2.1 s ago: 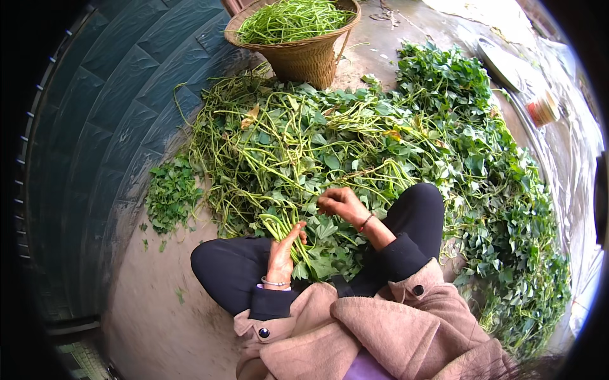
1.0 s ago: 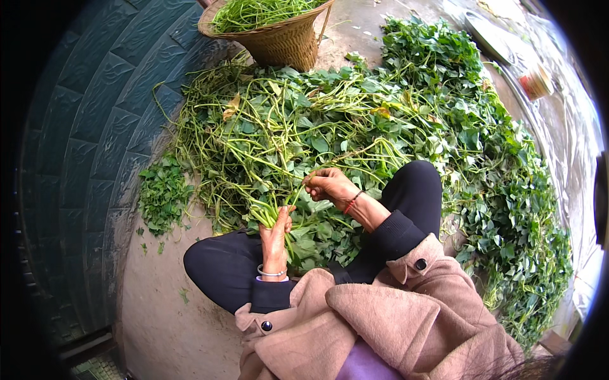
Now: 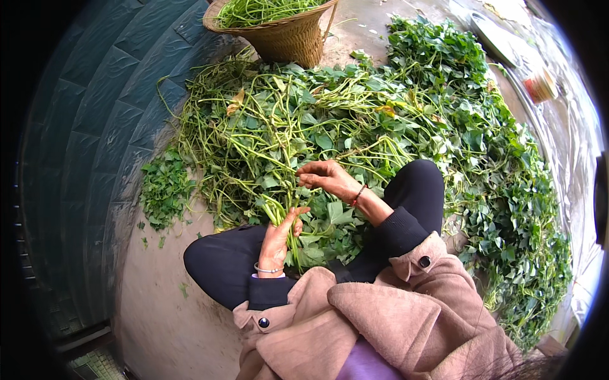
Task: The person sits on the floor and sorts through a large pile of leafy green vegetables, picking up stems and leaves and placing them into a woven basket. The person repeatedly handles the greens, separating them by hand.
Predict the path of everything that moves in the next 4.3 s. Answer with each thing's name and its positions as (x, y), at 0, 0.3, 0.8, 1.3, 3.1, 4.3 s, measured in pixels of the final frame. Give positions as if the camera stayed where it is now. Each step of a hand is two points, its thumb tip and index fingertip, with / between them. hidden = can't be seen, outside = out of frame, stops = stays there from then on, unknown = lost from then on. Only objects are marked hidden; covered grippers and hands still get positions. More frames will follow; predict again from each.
bunch of leafy green stems: (285, 226) (281, 222) (280, 221) (276, 220) (280, 222) (291, 211)
left hand: (293, 208)/(306, 211) (286, 205)/(288, 207) (288, 206)/(288, 208) (284, 206)/(285, 207) (283, 205)/(291, 202) (299, 209)/(291, 204)
right hand: (303, 178)/(297, 175) (305, 187)/(302, 185) (309, 192)/(313, 187) (311, 179)/(300, 163) (328, 180)/(328, 164) (307, 208)/(302, 203)

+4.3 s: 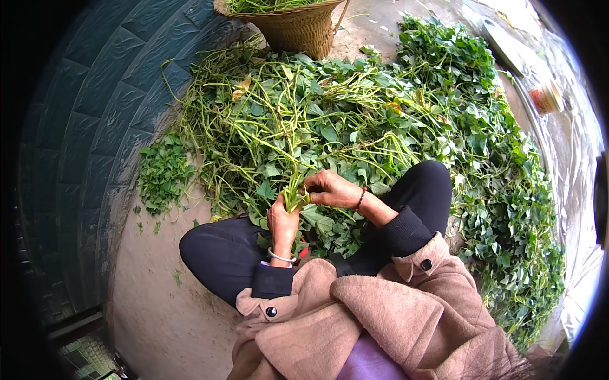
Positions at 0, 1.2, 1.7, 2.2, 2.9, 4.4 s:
bunch of leafy green stems: (292, 201) (296, 202) (297, 203) (293, 204) (292, 199) (278, 206)
left hand: (301, 200)/(292, 195) (304, 207)/(299, 200) (309, 212)/(308, 209) (295, 205)/(309, 198) (304, 196)/(308, 205) (276, 191)/(273, 185)
right hand: (310, 199)/(305, 194) (313, 185)/(313, 180) (313, 172)/(307, 167) (316, 182)/(307, 184) (317, 189)/(313, 178) (305, 176)/(301, 174)

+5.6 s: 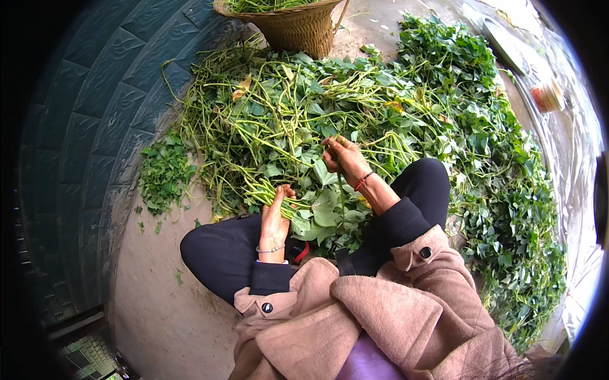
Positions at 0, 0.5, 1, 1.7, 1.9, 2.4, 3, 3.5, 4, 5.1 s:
bunch of leafy green stems: (283, 202) (290, 200) (303, 202) (283, 204) (275, 207) (273, 207) (273, 205) (282, 202) (276, 207) (275, 210)
bunch of leafy green stems: (336, 166) (316, 175) (311, 177) (336, 155) (328, 183) (317, 196) (333, 162) (303, 196) (321, 174) (349, 146)
left hand: (281, 189)/(287, 187) (301, 198)/(304, 194) (317, 205)/(317, 202) (279, 190)/(283, 191) (267, 192)/(273, 192) (261, 192)/(267, 191) (260, 191)/(267, 191) (277, 188)/(287, 190) (280, 194)/(283, 195) (266, 195)/(268, 197)
right hand: (329, 139)/(323, 145) (298, 178)/(297, 177) (298, 182)/(297, 175) (321, 150)/(320, 152) (318, 192)/(320, 191) (310, 202)/(309, 197) (325, 160)/(327, 156) (297, 202)/(294, 194) (317, 180)/(309, 177) (341, 130)/(336, 133)

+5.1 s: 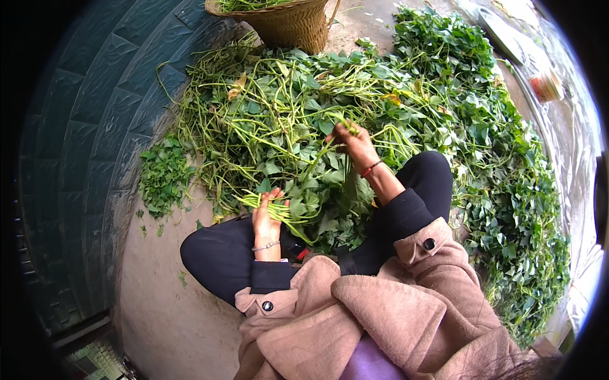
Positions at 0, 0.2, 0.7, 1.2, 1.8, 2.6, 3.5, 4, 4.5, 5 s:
bunch of leafy green stems: (275, 208) (266, 210) (285, 199) (287, 201) (272, 205) (272, 201) (271, 198) (274, 201) (270, 199) (271, 196)
bunch of leafy green stems: (346, 141) (355, 140) (314, 173) (315, 168) (359, 136) (298, 199) (314, 178) (325, 159) (304, 192) (316, 177)
left hand: (265, 193)/(267, 195) (256, 193)/(259, 193) (288, 187)/(293, 186) (290, 190)/(294, 187) (261, 192)/(261, 190) (260, 191)/(267, 186) (273, 185)/(275, 178) (263, 187)/(269, 186) (255, 189)/(261, 189) (268, 183)/(271, 185)
right hand: (337, 125)/(332, 128) (349, 116)/(344, 121) (301, 174)/(295, 176) (302, 169)/(302, 169) (350, 123)/(355, 117) (288, 210)/(286, 197) (310, 187)/(303, 186) (315, 160)/(310, 161) (303, 202)/(301, 194) (313, 184)/(309, 185)

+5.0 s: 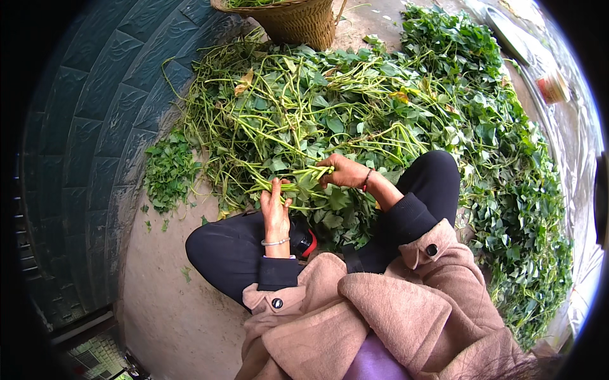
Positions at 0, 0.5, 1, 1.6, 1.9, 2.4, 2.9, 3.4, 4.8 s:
bunch of leafy green stems: (278, 193) (278, 192) (277, 195) (283, 195) (278, 197) (281, 193) (284, 198) (271, 190) (249, 192)
bunch of leafy green stems: (324, 174) (327, 166) (324, 165) (310, 184) (322, 167) (306, 187) (304, 196) (340, 147) (373, 135)
left hand: (275, 179)/(278, 182) (291, 184)/(289, 179) (274, 184)/(276, 180) (275, 183)/(282, 179) (265, 185)/(272, 183) (285, 184)/(289, 178) (289, 185)/(297, 180) (264, 184)/(268, 180) (247, 179)/(256, 178)
right hand: (320, 182)/(316, 182) (323, 175)/(318, 175) (317, 173)/(311, 167) (303, 196)/(298, 189) (312, 172)/(308, 173) (297, 197)/(291, 187) (296, 203)/(291, 189) (330, 143)/(330, 146) (367, 110)/(362, 114)

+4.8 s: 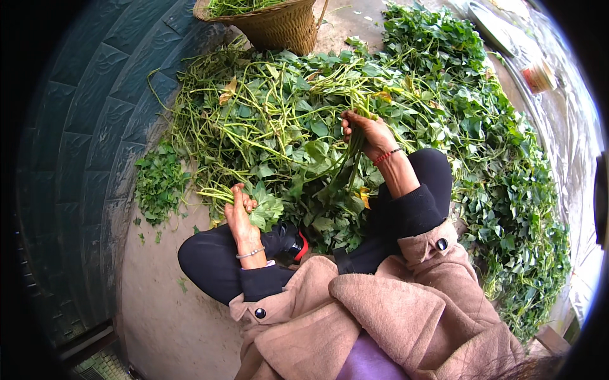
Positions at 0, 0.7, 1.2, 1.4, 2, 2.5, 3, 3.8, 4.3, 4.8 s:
bunch of leafy green stems: (238, 199) (274, 201) (294, 210) (287, 205) (275, 204) (293, 206) (276, 203) (270, 202) (268, 199) (274, 201)
bunch of leafy green stems: (357, 136) (322, 152) (304, 176) (313, 161) (320, 158) (312, 165) (318, 160) stops
left hand: (235, 186)/(243, 185) (265, 185)/(278, 172) (293, 194)/(305, 196) (284, 190)/(297, 187) (271, 186)/(283, 179) (291, 190)/(306, 187) (274, 186)/(286, 183) (276, 192)/(278, 189) (285, 191)/(284, 185) (293, 198)/(292, 190)
right hand: (349, 112)/(345, 116) (309, 157)/(307, 157) (291, 189)/(290, 188) (301, 170)/(300, 169) (307, 163)/(307, 164) (302, 176)/(300, 175) (306, 166)/(306, 167) (304, 166)/(305, 163) (303, 164)/(306, 167) (306, 159)/(305, 161)

